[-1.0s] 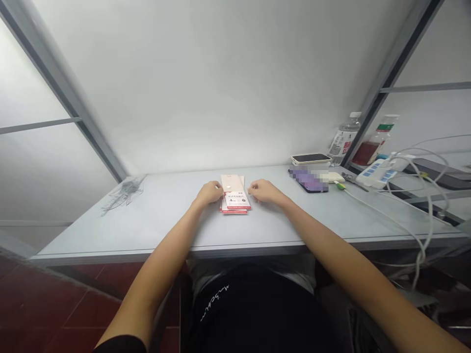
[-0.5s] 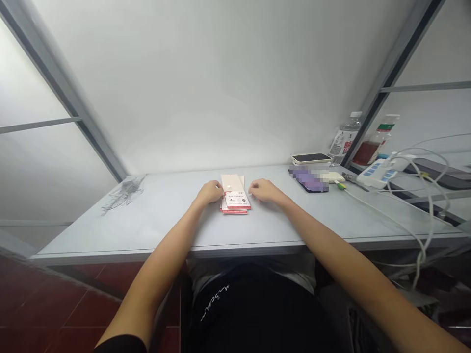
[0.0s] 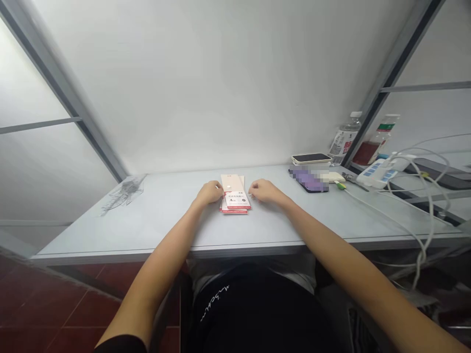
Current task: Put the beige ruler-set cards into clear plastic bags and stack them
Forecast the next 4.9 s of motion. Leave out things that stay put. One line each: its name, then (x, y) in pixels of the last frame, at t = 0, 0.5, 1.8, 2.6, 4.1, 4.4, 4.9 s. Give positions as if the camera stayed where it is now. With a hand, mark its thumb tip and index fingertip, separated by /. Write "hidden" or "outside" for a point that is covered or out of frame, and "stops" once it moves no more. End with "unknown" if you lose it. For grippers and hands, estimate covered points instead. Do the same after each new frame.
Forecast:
left hand: (220, 194)/(222, 192) (223, 192)/(221, 191) (220, 194)/(220, 195) (221, 194)/(219, 192) (236, 182)/(222, 195) (241, 190)/(223, 196) (243, 195)/(227, 201)
right hand: (251, 194)/(251, 196) (251, 195)/(252, 197) (251, 195)/(252, 197) (252, 195)/(251, 197) (242, 189)/(249, 196) (240, 198)/(237, 192) (240, 200)/(236, 196)

